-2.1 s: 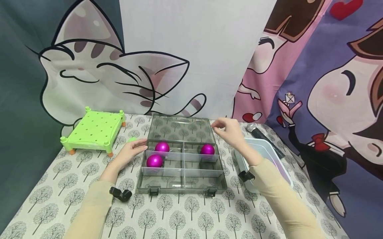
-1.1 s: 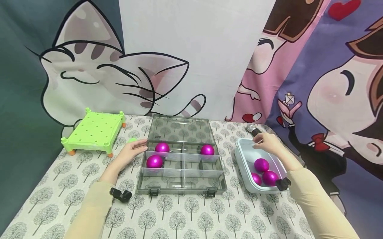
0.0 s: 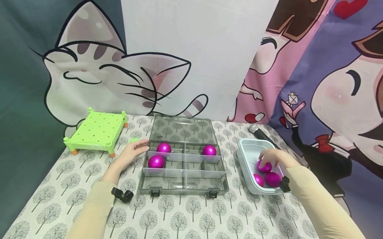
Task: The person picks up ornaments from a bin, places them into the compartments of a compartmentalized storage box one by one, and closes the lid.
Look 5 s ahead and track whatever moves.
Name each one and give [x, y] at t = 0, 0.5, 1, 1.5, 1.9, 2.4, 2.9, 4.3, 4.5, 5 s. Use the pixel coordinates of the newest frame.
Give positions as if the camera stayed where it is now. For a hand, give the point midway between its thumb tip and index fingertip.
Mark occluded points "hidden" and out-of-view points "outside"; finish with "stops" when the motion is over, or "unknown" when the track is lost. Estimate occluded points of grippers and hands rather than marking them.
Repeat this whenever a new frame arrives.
shiny magenta ball ornament: [264, 166] [266, 167] [264, 159] [259, 148] [249, 137] [224, 129] [196, 129] [175, 158] [175, 159] [176, 164]
right hand: [262, 165] [264, 169] [262, 161] [258, 148] [247, 137] [221, 129] [193, 129] [170, 161] stops

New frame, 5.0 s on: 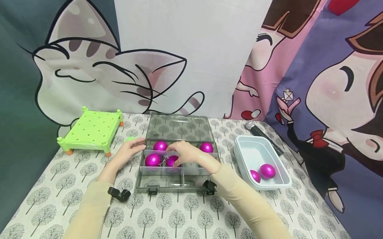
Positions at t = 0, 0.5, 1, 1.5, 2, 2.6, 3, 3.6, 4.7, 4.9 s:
right hand: [168, 160] [169, 154] [186, 135] [214, 128] [235, 129] [247, 136] [252, 147] [259, 160] [263, 173] [264, 173]

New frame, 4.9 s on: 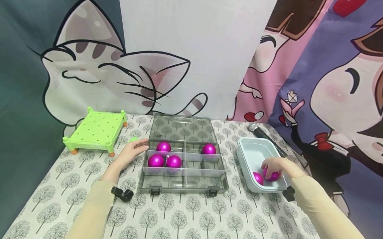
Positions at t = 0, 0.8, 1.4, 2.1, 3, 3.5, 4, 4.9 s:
shiny magenta ball ornament: [272, 174] [273, 170] [261, 149] [226, 138] [199, 153] [196, 159] stops
right hand: [267, 175] [269, 170] [257, 150] [222, 138] [195, 154] [191, 162] stops

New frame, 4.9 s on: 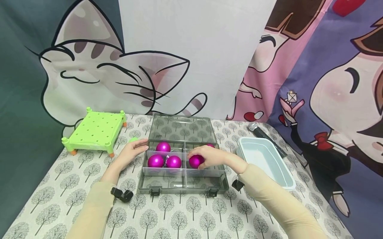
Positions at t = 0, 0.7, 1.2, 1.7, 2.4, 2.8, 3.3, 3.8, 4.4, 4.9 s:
right hand: [192, 165] [193, 163] [198, 156] [212, 144] [248, 142] [254, 154] [253, 170] [255, 178] [257, 181] [258, 176]

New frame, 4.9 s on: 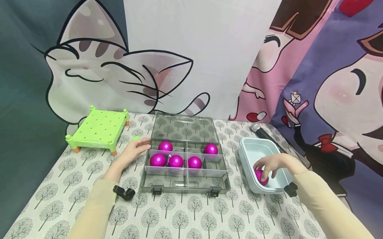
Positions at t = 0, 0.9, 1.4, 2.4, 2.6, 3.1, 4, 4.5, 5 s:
shiny magenta ball ornament: [262, 176] [256, 146] [237, 137] [216, 154] [216, 157] [217, 161] [214, 164] stops
right hand: [260, 177] [254, 148] [236, 138] [213, 156] [214, 159] [215, 162] [215, 158] [215, 146] [215, 130]

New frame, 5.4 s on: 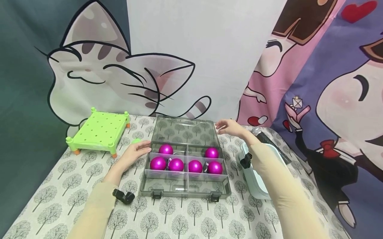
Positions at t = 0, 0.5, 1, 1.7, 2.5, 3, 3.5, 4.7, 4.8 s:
translucent gray storage box lid: [185, 132] [185, 132] [185, 132] [185, 131] [186, 125] [189, 120] [191, 120] stops
left hand: [149, 146] [149, 146] [149, 146] [149, 146] [149, 146] [149, 146] [149, 145] [148, 117] [148, 118]
right hand: [217, 129] [218, 130] [217, 135] [216, 136] [218, 131] [223, 128] [226, 129] [228, 134] [228, 135]

